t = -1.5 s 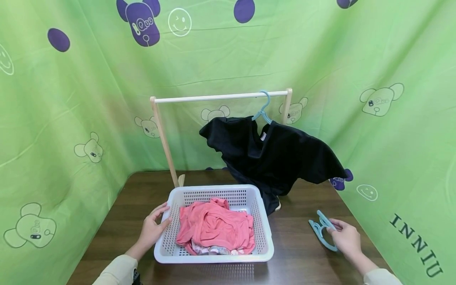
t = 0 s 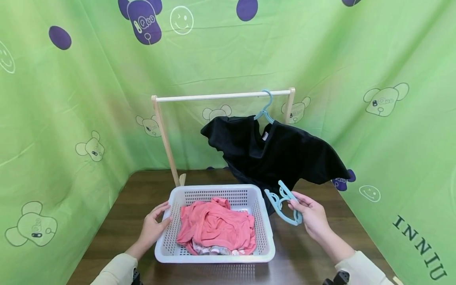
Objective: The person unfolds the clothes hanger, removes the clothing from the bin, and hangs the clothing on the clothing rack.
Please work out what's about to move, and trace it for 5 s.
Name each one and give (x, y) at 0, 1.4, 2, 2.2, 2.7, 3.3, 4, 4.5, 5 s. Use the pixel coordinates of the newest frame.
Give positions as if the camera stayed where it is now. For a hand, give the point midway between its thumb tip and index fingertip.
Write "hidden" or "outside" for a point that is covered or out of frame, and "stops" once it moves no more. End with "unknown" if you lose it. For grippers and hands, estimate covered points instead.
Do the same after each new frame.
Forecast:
light blue folding hanger: (286, 208) (245, 205) (242, 213) (243, 217) (243, 209) (237, 199) (235, 189) (233, 183) (235, 187)
left hand: (184, 211) (237, 195) (241, 196) (243, 198) (226, 193) (220, 189) (222, 192) (223, 193) (225, 194)
right hand: (302, 195) (263, 192) (258, 193) (258, 190) (277, 182) (281, 188) (281, 192) (277, 193) (271, 191)

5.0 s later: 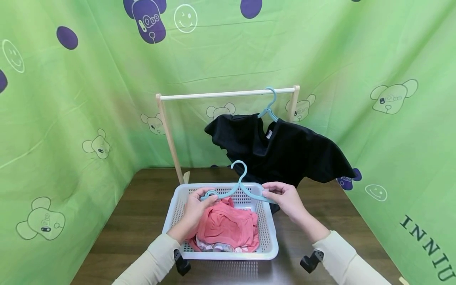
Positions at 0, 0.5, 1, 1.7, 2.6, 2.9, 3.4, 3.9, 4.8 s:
right hand: (275, 190) (271, 197) (277, 191) (289, 186) (286, 189) (286, 190) (287, 187) (286, 192) (290, 195)

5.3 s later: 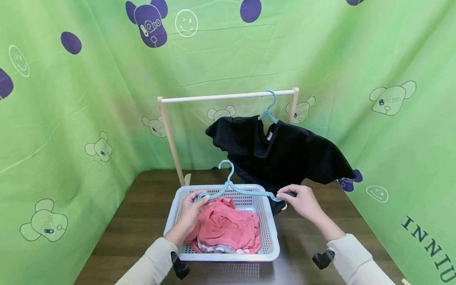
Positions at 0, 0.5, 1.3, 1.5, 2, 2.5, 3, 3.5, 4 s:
light blue folding hanger: (228, 183) (228, 183) (228, 186) (229, 186) (232, 182) (234, 177) (232, 174) (232, 171) (231, 170)
left hand: (220, 194) (220, 193) (212, 188) (210, 187) (204, 187) (204, 187) (201, 185) (200, 186) (198, 183)

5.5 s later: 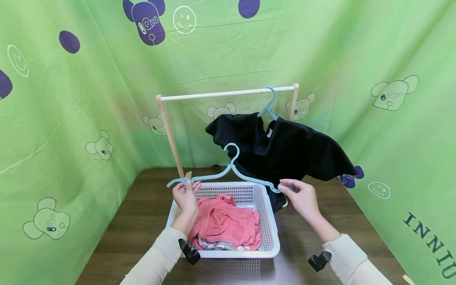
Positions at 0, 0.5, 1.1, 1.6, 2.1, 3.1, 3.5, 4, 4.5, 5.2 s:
light blue folding hanger: (232, 166) (235, 171) (243, 172) (243, 173) (244, 173) (256, 169) (261, 170) (262, 172) stops
left hand: (198, 180) (200, 180) (205, 181) (206, 182) (208, 185) (216, 193) (218, 209) (218, 224) stops
right hand: (292, 184) (283, 181) (263, 178) (260, 178) (261, 176) (271, 171) (276, 172) (277, 175) stops

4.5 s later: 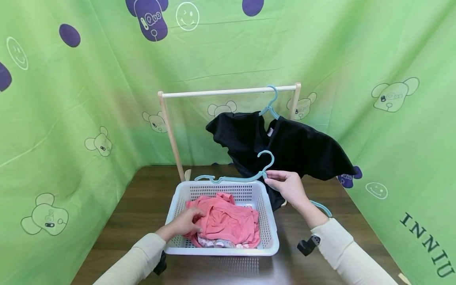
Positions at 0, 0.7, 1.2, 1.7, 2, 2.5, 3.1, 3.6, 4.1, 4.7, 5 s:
light blue folding hanger: (263, 173) (263, 174) (263, 174) (264, 175) (266, 175) (271, 176) (277, 177) (276, 180) (275, 180) (278, 179) (275, 181)
left hand: (217, 223) (218, 221) (218, 217) (214, 208) (214, 206) (213, 197) (212, 188) (213, 183) (216, 182) (216, 183) (222, 185)
right hand: (277, 176) (278, 177) (277, 177) (279, 178) (281, 178) (286, 179) (292, 180) (292, 183) stops

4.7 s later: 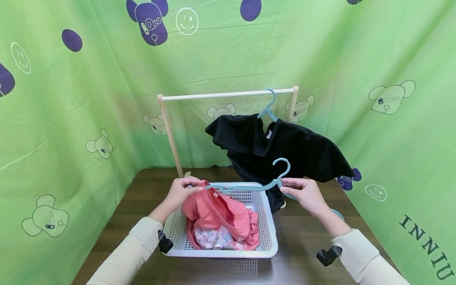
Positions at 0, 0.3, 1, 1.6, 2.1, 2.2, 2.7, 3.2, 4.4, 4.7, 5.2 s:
light blue folding hanger: (277, 181) (273, 183) (269, 183) (267, 183) (265, 184) (265, 184) (263, 183) (260, 182) (254, 183) stops
left hand: (215, 185) (221, 187) (232, 190) (235, 190) (239, 188) (240, 188) (242, 189) (250, 188) (261, 184) stops
right hand: (293, 185) (289, 186) (285, 186) (284, 186) (280, 186) (280, 186) (278, 186) (275, 185) (269, 184) stops

